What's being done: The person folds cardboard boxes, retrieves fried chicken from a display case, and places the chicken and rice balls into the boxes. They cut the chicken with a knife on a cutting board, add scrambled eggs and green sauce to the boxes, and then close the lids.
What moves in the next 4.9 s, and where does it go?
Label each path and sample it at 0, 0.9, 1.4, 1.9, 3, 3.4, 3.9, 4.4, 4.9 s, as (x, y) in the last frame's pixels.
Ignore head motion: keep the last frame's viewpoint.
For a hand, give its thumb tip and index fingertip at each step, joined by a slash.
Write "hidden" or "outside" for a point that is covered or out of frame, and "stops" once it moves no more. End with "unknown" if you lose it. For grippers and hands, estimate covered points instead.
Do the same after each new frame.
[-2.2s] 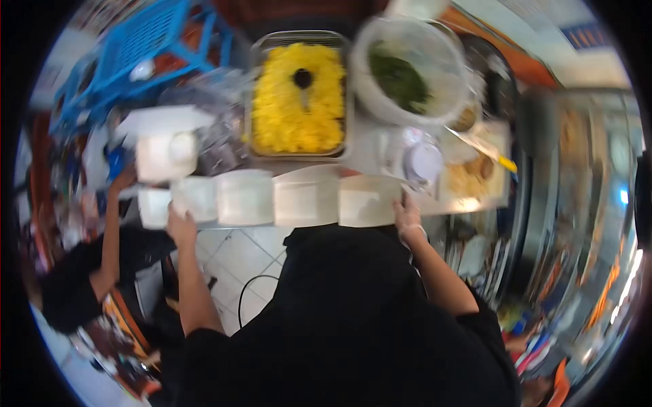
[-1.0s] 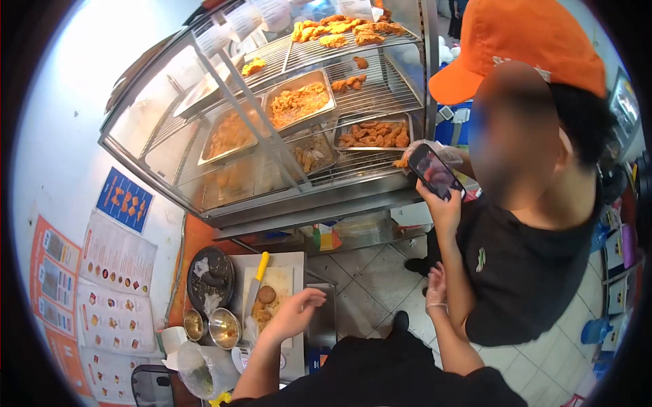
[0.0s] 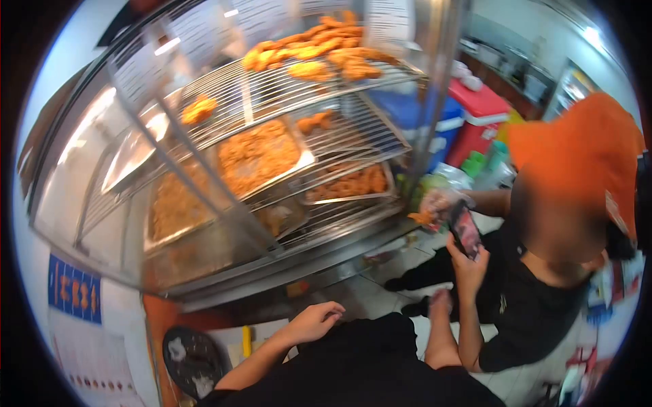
paper-wrapped rice ball: hidden hidden hidden hidden (402, 81) (417, 93) (464, 173) (459, 214) (455, 240)
paper-wrapped rice ball: hidden hidden hidden hidden (441, 57) (441, 57) (441, 57) (418, 77) hidden
left hand: (337, 314)/(341, 309) (370, 311)/(370, 315) (420, 306)/(418, 306) (405, 327)/(405, 326) (412, 252)/(410, 253) (447, 216)/(445, 213) (479, 176)/(454, 162) (476, 227)/(458, 202) (473, 247)/(456, 225)
right hand: (442, 283)/(439, 287) (428, 313)/(425, 312) (447, 279)/(448, 276) (426, 294)/(423, 290) (407, 86)/(411, 73) (424, 95)/(413, 82) (426, 57)/(425, 58) (408, 84)/(408, 73) (403, 96)/(398, 80)

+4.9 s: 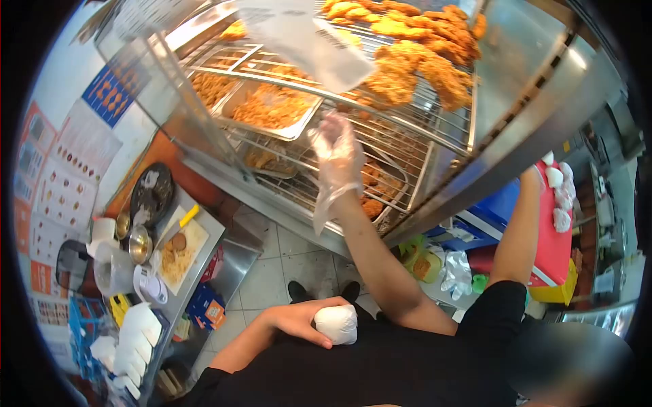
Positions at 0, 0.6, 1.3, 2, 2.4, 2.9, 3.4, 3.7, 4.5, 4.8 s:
paper-wrapped rice ball: (336, 325) (198, 350) (152, 379) (129, 399) (135, 390) (132, 389) (132, 389) (132, 389) hidden hidden
paper-wrapped rice ball: hidden hidden (154, 342) (148, 359) (151, 371) (139, 365) stops
round brown patty: (178, 241) (178, 241) (178, 241) (178, 241) (178, 241) (178, 241) (178, 241) (178, 241) (170, 203) (164, 185)
left hand: (329, 348)/(355, 316) (190, 363)/(200, 336) (150, 389)/(143, 370) (129, 397)/(128, 397) (137, 389)/(130, 387) (129, 385)/(124, 383) (119, 335)/(114, 331) (119, 317)/(116, 312) (135, 302)/(135, 299) (153, 275)/(154, 273)
right hand: (477, 157)/(493, 138) (528, 158)/(527, 165) (138, 345)/(146, 341) (135, 369)/(136, 359) (140, 378)/(142, 367) (128, 362)/(130, 360) (161, 258)/(160, 243) (164, 263)/(167, 247) (159, 201)/(165, 196) (180, 199)/(183, 190)

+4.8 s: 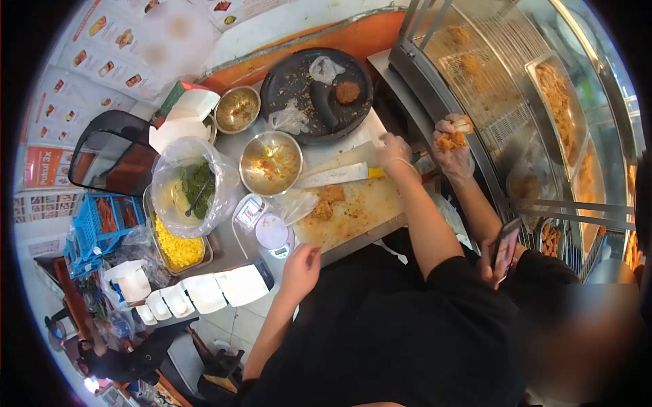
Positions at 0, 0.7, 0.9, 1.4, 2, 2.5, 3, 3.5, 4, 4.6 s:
yellow-handled knife: (341, 175) (359, 201) (362, 231) (383, 239) (349, 201) (358, 204) (352, 198) (346, 204) (339, 221) (335, 224)
fried chicken cutlet: (327, 200) (326, 197) (326, 202) (342, 204) stops
left hand: (318, 249)/(318, 245) (324, 220)/(319, 198) (322, 217)/(313, 197) (333, 222)/(330, 200) (335, 223)/(332, 207) (333, 201)/(338, 178) (333, 192)/(335, 171) (327, 198)/(330, 179) (319, 215)/(323, 197) (313, 220)/(321, 200)
right hand: (381, 139)/(387, 126) (388, 237)/(392, 226) (384, 270)/(389, 258) (381, 269)/(390, 272) (370, 224)/(382, 228) (373, 216)/(382, 225) (371, 216)/(380, 229) (363, 223)/(372, 236) (357, 241)/(369, 250) (351, 245)/(361, 257)

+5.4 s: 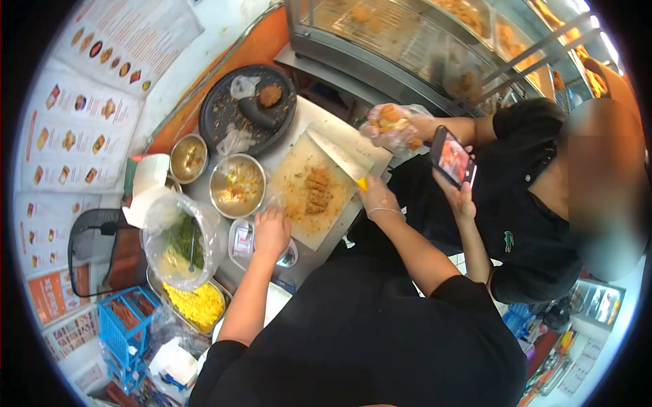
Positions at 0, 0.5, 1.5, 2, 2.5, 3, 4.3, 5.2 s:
torn fried chicken piece: (388, 122) (388, 122) (312, 97) (286, 90) (282, 91) (293, 108) (317, 95) hidden
left hand: (285, 220)/(281, 207) (286, 228)/(282, 214) (273, 240)/(268, 226) (272, 238)/(268, 226) (283, 239)/(279, 227) (293, 241)/(292, 228) (307, 238)/(306, 223) (501, 156)/(506, 144)
right hand: (358, 186)/(368, 175) (295, 133)/(297, 132) (263, 103)/(262, 100) (269, 118)/(275, 109) (270, 116)/(263, 111) (276, 111)/(278, 109) (296, 89)/(288, 86) (610, 253)/(611, 239)

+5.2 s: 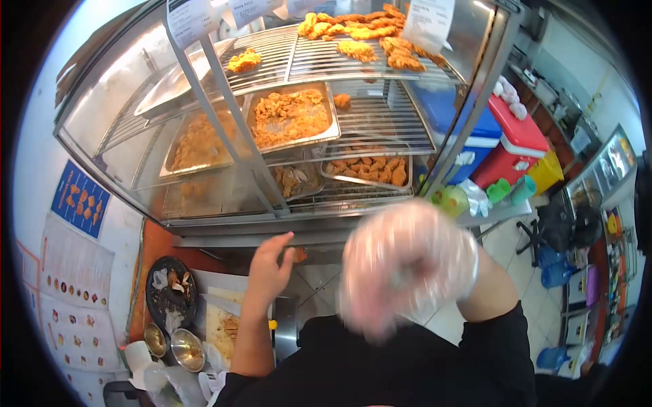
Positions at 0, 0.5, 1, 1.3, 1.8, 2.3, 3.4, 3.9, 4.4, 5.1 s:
fried chicken cutlet: (230, 327) (230, 327) (230, 327) (230, 327) (230, 327) (230, 327) (234, 331) (226, 321) outside outside
breaded chicken fillets: hidden hidden (316, 30) (306, 26) (279, 43) (216, 322) (207, 326) (207, 326) (205, 330) (202, 337)
left hand: (291, 249)/(290, 233) (263, 152)/(211, 134) (248, 176)/(212, 151) (299, 281)/(282, 264) (305, 363)/(292, 352) outside outside outside outside outside
right hand: (378, 332)/(360, 309) (286, 23)/(304, 29) (298, 12)/(302, 11) (300, 26)/(300, 29) (272, 69)/(256, 39) (212, 328)/(213, 318) (230, 340)/(224, 334) (210, 329)/(211, 323) outside (203, 352)/(193, 340)

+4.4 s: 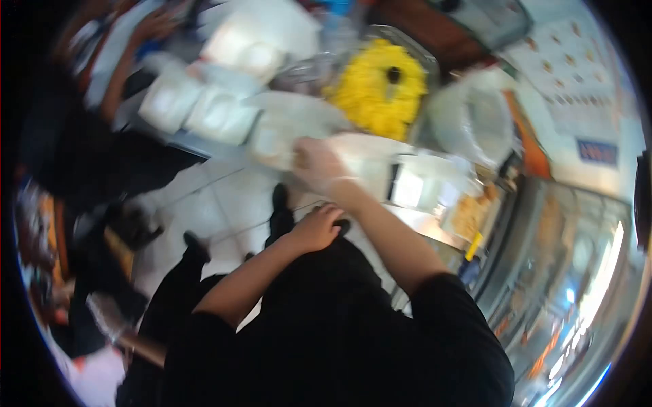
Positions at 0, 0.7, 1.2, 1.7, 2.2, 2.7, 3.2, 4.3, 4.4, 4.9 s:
yellow-handled knife: (480, 234) (480, 234) (480, 234) (485, 220) (491, 227) (479, 213) (477, 212) (476, 218) stops
fried chicken cutlet: (301, 158) (314, 152) stops
breaded chicken fillets: (489, 194) (492, 194) (476, 199) (467, 204) (470, 212) (474, 214) (471, 212) stops
left hand: (339, 224)/(337, 213) (356, 237)/(353, 230) (468, 231)/(467, 221) (477, 214)/(478, 195) (481, 220)/(482, 211) (482, 210)/(490, 197) (479, 206)/(484, 192) (473, 211)/(472, 195) (477, 212)/(479, 196) (474, 217)/(475, 199)
right hand: (294, 164)/(296, 151) (494, 202)/(503, 198) (485, 209)/(495, 198) (478, 243)/(481, 239) (493, 249)/(492, 246) (489, 227)/(485, 236) (488, 224)/(483, 233) (485, 229)/(480, 239) stops

